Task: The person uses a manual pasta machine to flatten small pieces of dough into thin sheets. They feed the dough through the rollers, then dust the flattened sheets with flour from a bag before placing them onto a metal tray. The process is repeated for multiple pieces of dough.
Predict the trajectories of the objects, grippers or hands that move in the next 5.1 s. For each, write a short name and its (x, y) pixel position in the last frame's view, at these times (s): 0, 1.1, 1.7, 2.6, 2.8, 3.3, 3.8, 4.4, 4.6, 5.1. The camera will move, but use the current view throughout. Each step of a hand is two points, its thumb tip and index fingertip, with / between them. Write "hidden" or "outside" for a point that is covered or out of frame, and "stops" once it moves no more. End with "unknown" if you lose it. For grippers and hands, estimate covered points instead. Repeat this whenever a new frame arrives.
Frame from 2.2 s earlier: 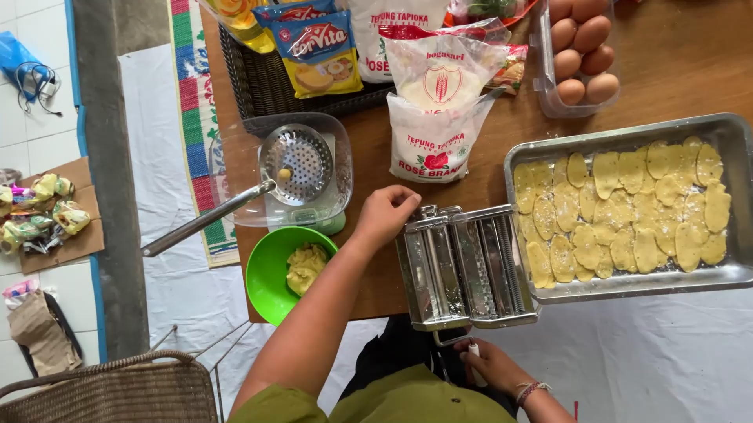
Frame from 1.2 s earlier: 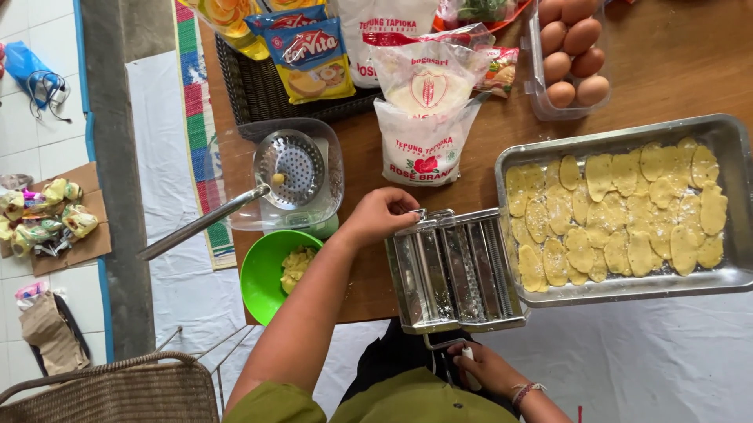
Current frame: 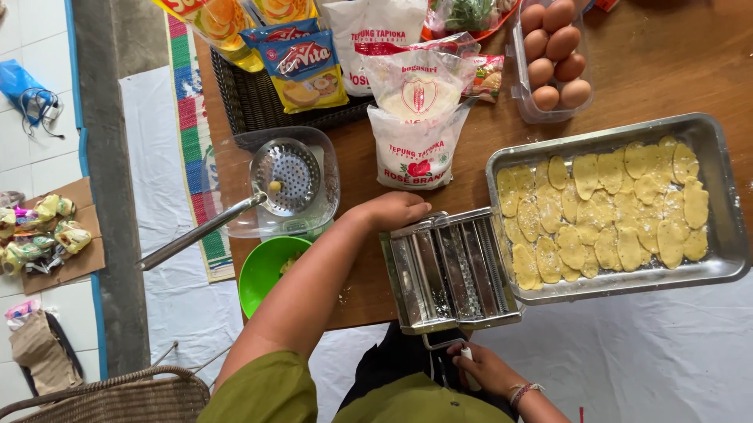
flat oval piece of yellow dough: hidden hidden hidden hidden hidden (579, 194) (537, 199) (423, 279) (423, 276) (439, 254)
left hand: (431, 205)/(425, 216) (433, 207)/(414, 215) (415, 191)/(412, 215) (390, 214)/(392, 219) (378, 243)/(379, 226) (358, 286)/(363, 278) (373, 283)/(376, 275) (405, 269)/(402, 254) (416, 263)/(408, 247) (417, 255)/(405, 245)
right hand: (454, 356)/(447, 356) (457, 355)/(449, 354) (456, 356)/(450, 355) (530, 311)/(522, 313) (582, 198)/(589, 192) (582, 190)/(591, 190) (551, 197)/(550, 185) (432, 268)/(434, 266) (428, 277)/(435, 266) (463, 320)/(463, 320)

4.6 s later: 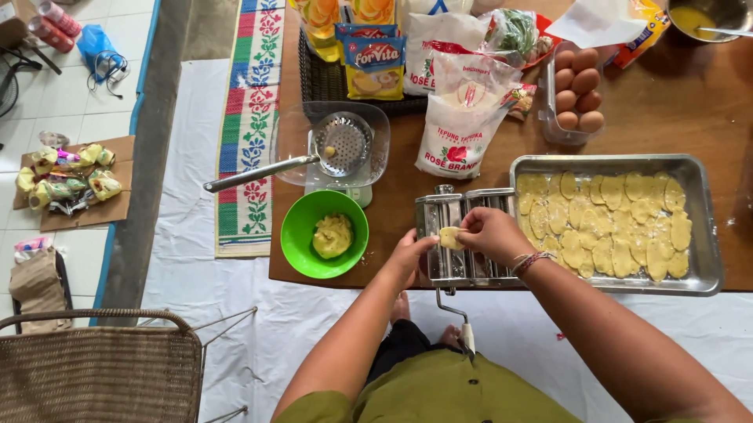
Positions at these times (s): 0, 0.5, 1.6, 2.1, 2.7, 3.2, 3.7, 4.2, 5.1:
pasta machine crank with white handle: (468, 337) (468, 337) (407, 342) (385, 359) (479, 372) (500, 347) (449, 335) (399, 344) (467, 373)
left hand: (440, 238)/(433, 228) (440, 235)/(428, 229) (428, 219)/(434, 230) (429, 219)/(433, 224) (411, 207)/(434, 224) (426, 216)/(442, 225) (432, 213)/(447, 224) (432, 216)/(448, 229) (429, 223)/(442, 232)
right hand: (455, 240)/(461, 234) (481, 277)/(480, 280) (407, 347)/(403, 343) (379, 368)/(381, 368) (474, 387)/(464, 378) (494, 358)/(491, 358) (443, 346)/(445, 349) (392, 352)/(393, 352) (462, 389)/(457, 384)

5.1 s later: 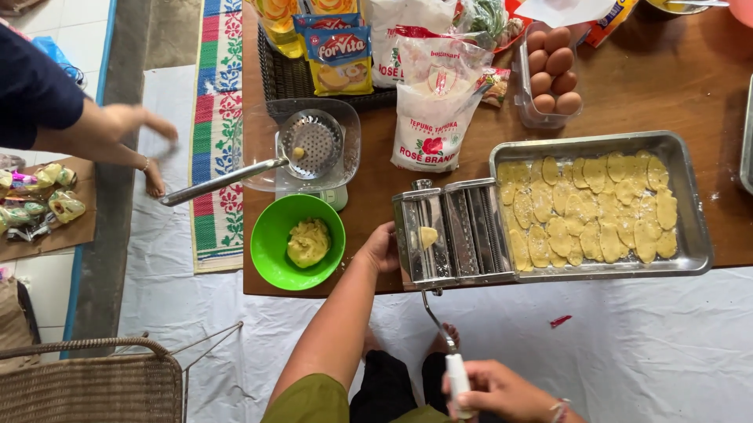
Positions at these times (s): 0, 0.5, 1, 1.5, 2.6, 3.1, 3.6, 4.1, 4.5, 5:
flat oval piece of yellow dough: (428, 236) (428, 236) (428, 236) (425, 236) (391, 247) (392, 232) (461, 250) (460, 248) (470, 239) (442, 252)
pasta machine crank with white handle: (458, 382) (494, 350) (425, 344) (373, 368) (462, 343) (439, 334) (446, 354) stops
left hand: (408, 222)/(423, 230) (410, 235)/(397, 242) (414, 235)/(409, 237) (413, 238)/(412, 230) (401, 232)/(402, 232) (384, 219)/(393, 215) (438, 256)/(443, 231) (429, 252)/(430, 246) (425, 244)/(429, 237) (392, 222)/(446, 210)
right hand: (453, 401)/(448, 395) (488, 359)/(488, 365) (417, 355)/(419, 354) (367, 381)/(366, 382) (457, 353)/(449, 342) (418, 356)/(431, 369) (475, 233)/(463, 225) (479, 224)/(471, 219) (474, 224)/(469, 211) (435, 285)/(421, 271)

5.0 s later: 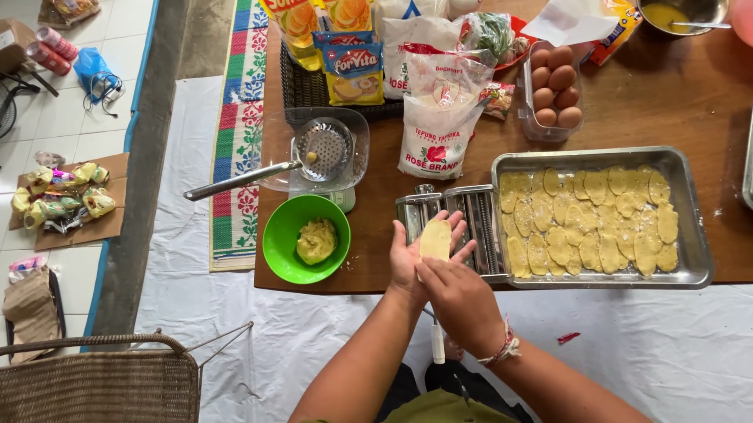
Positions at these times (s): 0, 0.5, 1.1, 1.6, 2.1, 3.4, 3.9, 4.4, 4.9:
flat oval piece of yellow dough: (434, 243) (428, 254) (435, 270) (441, 258) (448, 238) (434, 230) (446, 231) (455, 231) (453, 233)
left hand: (395, 221)/(446, 211) (380, 218)/(446, 202) (390, 224)/(459, 217) (397, 220)/(461, 225) (429, 246)/(439, 245) (427, 238)/(418, 229) (425, 237)/(414, 227) (420, 221)/(415, 223) (420, 218)/(406, 215)
right hand: (431, 280)/(419, 265) (411, 307)/(416, 270) (450, 254)/(455, 240) (453, 246)/(455, 241) (455, 229)/(456, 219) (437, 230)/(437, 219) (462, 229)/(463, 218) (475, 268)/(474, 263) (472, 237)/(488, 231)

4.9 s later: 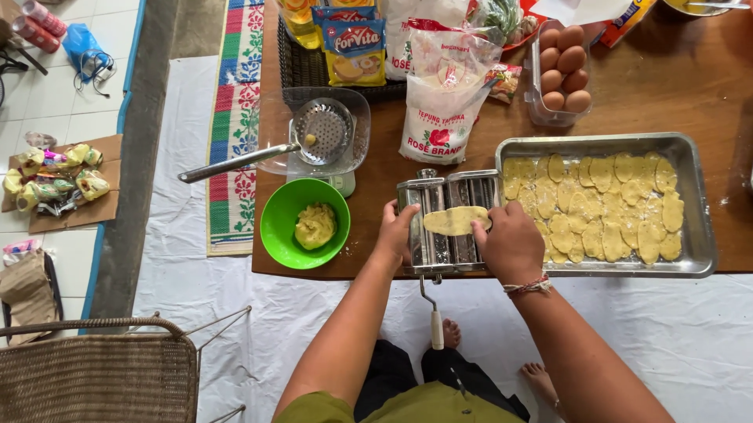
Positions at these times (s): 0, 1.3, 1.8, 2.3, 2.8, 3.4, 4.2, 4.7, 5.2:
flat oval piece of yellow dough: (455, 221) (430, 218) (436, 218) (441, 222) (440, 223) (440, 223) (456, 221) stops
pasta machine crank with white handle: (438, 330) (438, 330) (438, 330) (438, 330) (438, 330) (438, 330) (438, 330) (433, 330) (382, 337)
left hand: (422, 205)/(407, 202) (407, 200)/(420, 217) (407, 201)/(422, 219) (405, 201)/(419, 217) (425, 211)/(417, 205) (436, 225)/(419, 205) (435, 228)/(418, 209) (426, 221)/(415, 206) (416, 204)/(414, 208)
right hand: (475, 226)/(490, 219) (431, 212)/(441, 214) (439, 212)/(449, 214) (451, 223)/(460, 218) (454, 229)/(452, 207) (452, 220)/(464, 216) (489, 222)/(493, 217) (431, 341)/(443, 322) (381, 346)/(377, 347)

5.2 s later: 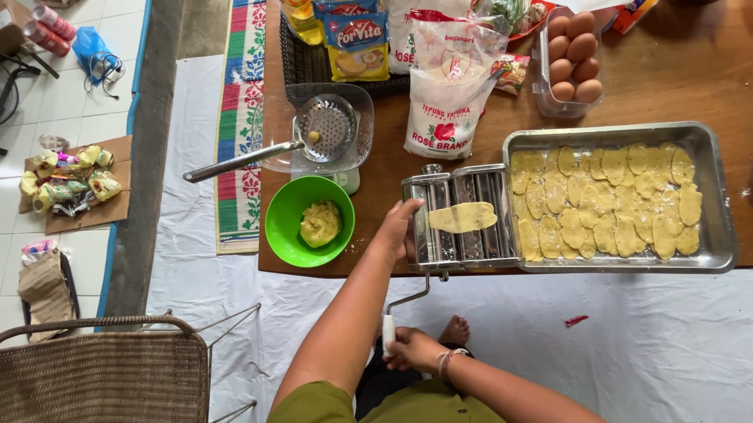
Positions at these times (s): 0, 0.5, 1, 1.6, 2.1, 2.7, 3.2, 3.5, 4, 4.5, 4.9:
flat oval piece of yellow dough: (462, 217) (462, 217) (462, 217) (488, 220) (473, 221) (466, 223) (464, 220) stops
pasta machine crank with white handle: (388, 334) (386, 357) (424, 364) (419, 365) (447, 364) (498, 346) (475, 328) (443, 325) (412, 328) (402, 332) (387, 337)
left hand: (421, 200)/(419, 204) (409, 193)/(421, 209) (475, 211)/(480, 193) (478, 228)/(501, 219) (463, 207)/(478, 216) (458, 207)/(466, 217) (459, 218)/(462, 223) (466, 200)/(473, 207) (428, 206)/(443, 192) (456, 218)/(466, 215) (452, 215)/(473, 206)
right hand: (387, 343)/(384, 344) (381, 372)/(379, 375) (418, 378)/(418, 383) (412, 382)/(414, 384) (439, 379)/(439, 381) (491, 361)/(491, 365) (470, 340)/(468, 336) (437, 334)/(439, 339) (406, 338)/(412, 348) (395, 341)/(399, 344) (381, 348)/(385, 350)

